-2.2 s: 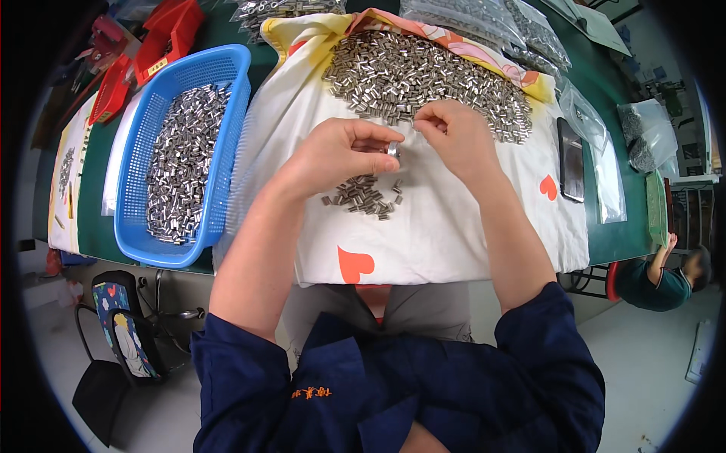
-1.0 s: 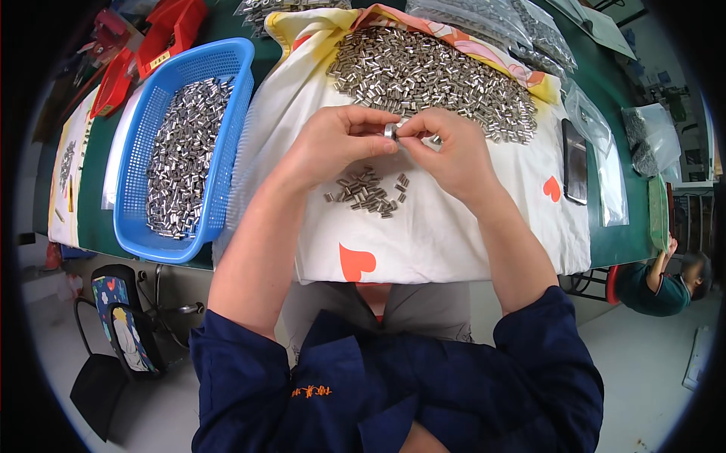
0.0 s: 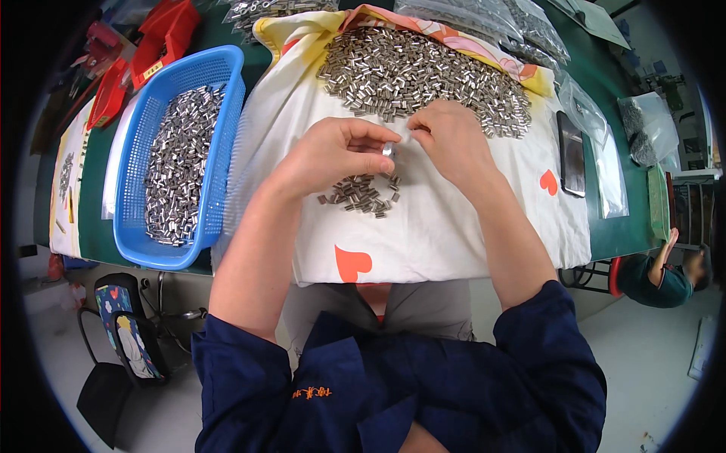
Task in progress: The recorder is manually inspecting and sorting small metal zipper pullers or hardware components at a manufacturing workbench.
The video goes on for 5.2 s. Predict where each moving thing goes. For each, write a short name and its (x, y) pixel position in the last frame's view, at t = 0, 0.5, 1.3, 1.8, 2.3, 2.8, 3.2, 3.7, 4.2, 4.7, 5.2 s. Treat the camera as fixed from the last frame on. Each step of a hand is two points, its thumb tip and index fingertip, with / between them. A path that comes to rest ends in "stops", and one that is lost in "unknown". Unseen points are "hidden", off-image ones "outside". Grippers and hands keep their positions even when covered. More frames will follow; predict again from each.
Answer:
round silver ring gauge: (388, 149) (384, 137) (388, 153) (384, 137) (381, 133) (378, 133) (387, 152) (386, 143) (384, 135) (396, 156) (384, 129)
small metal sleeve: hidden hidden (428, 138) (394, 136) hidden hidden hidden hidden hidden hidden hidden
small metal sleeve: hidden hidden hidden hidden hidden hidden hidden hidden hidden (417, 121) (392, 130)
left hand: (389, 166)/(395, 144) (384, 150)/(389, 127) (384, 169)/(394, 143) (384, 150)/(388, 128) (381, 148)/(384, 126) (379, 147)/(380, 123) (386, 165)/(391, 142) (386, 159)/(392, 135) (385, 149)/(385, 126) (395, 173)/(399, 150) (383, 143)/(385, 121)
right hand: (419, 129)/(417, 126) (406, 140)/(400, 135) (438, 132)/(433, 127) (407, 138)/(403, 133) (398, 141)/(399, 139) (398, 140)/(398, 136) (417, 130)/(417, 126) (420, 124)/(420, 120) (400, 142)/(400, 136) (422, 120)/(429, 119) (406, 136)/(402, 130)

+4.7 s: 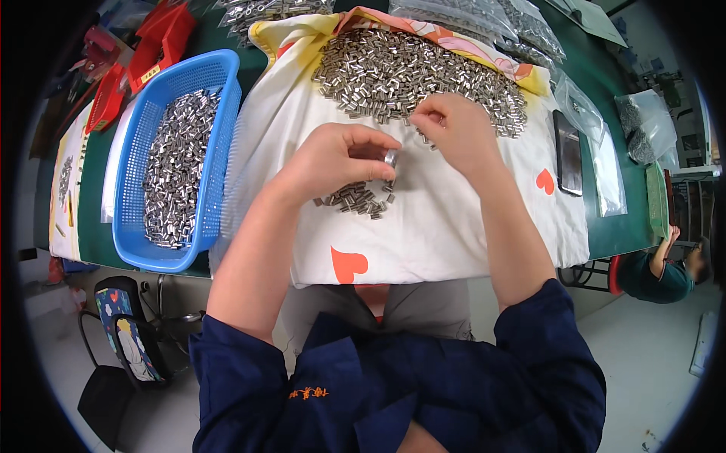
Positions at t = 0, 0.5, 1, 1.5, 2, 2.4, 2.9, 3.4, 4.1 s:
round silver ring gauge: (390, 157) (377, 131) (377, 132) (384, 159) (384, 156) (377, 137) (376, 131) (392, 162) (378, 132)
small metal sleeve: (411, 121) (385, 132) hidden hidden hidden hidden hidden hidden hidden
small metal sleeve: hidden hidden hidden (422, 138) (417, 140) (387, 136) hidden hidden hidden
small metal sleeve: hidden hidden hidden hidden hidden hidden hidden (414, 122) (383, 134)
left hand: (389, 174)/(393, 151) (377, 144)/(379, 122) (377, 145)/(380, 124) (381, 173)/(388, 149) (379, 172)/(388, 148) (373, 148)/(378, 126) (377, 145)/(378, 125) (390, 176)/(395, 153) (376, 145)/(380, 121)
right hand: (416, 120)/(423, 119) (399, 137)/(395, 131) (393, 141)/(393, 135) (434, 143)/(433, 130) (426, 140)/(429, 135) (398, 139)/(396, 135) (391, 139)/(389, 135) (425, 123)/(423, 118) (398, 139)/(396, 134)

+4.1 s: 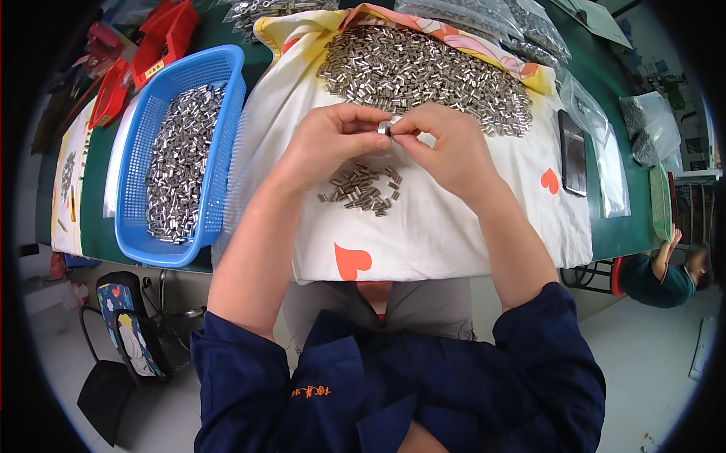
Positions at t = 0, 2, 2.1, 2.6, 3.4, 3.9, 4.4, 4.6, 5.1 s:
round silver ring gauge: (385, 128) (385, 129) (384, 129) (391, 159) (383, 142) (381, 128) (380, 130) (374, 126) (371, 125)
left hand: (383, 141)/(387, 118) (384, 141)/(387, 120) (386, 141)/(387, 121) (387, 171)/(393, 150) (383, 156)/(389, 135) (380, 137)/(383, 117) (386, 143)/(386, 127) (375, 137)/(377, 119) (371, 134)/(375, 114)
right hand: (405, 136)/(403, 131) (402, 139)/(400, 134) (400, 138)/(399, 133) (402, 128)/(400, 116) (413, 132)/(406, 127) (401, 135)/(393, 123) (397, 135)/(393, 129) (396, 132)/(393, 125) (396, 130)/(393, 120)

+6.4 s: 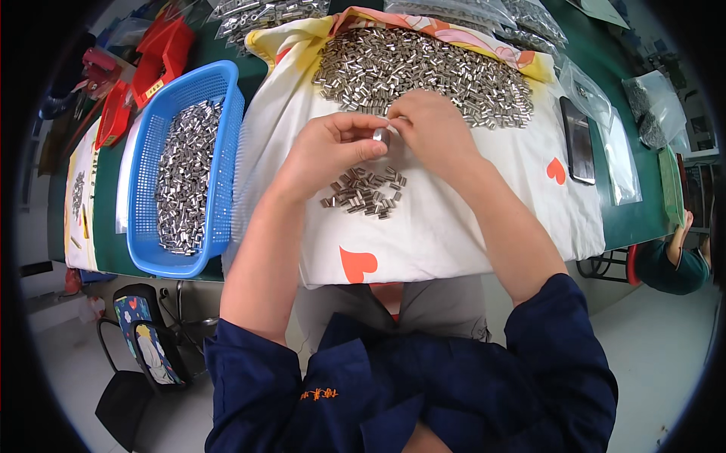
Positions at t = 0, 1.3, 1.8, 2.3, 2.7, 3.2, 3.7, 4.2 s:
round silver ring gauge: (380, 136) (389, 149) (376, 126) (377, 128) (375, 129) (374, 129) (373, 131) (396, 165)
left hand: (383, 149)/(388, 129) (388, 163)/(393, 142) (373, 137)/(375, 115) (378, 139)/(377, 119) (375, 138)/(376, 119) (371, 139)/(376, 114) (371, 141)/(376, 118) (393, 177)/(398, 155)
right hand: (400, 119)/(400, 116) (405, 118)/(401, 116) (393, 135)/(392, 128) (393, 139)/(393, 135) (392, 140)/(388, 134) (393, 134)/(387, 128) (389, 140)/(386, 129) (416, 112)/(417, 110)

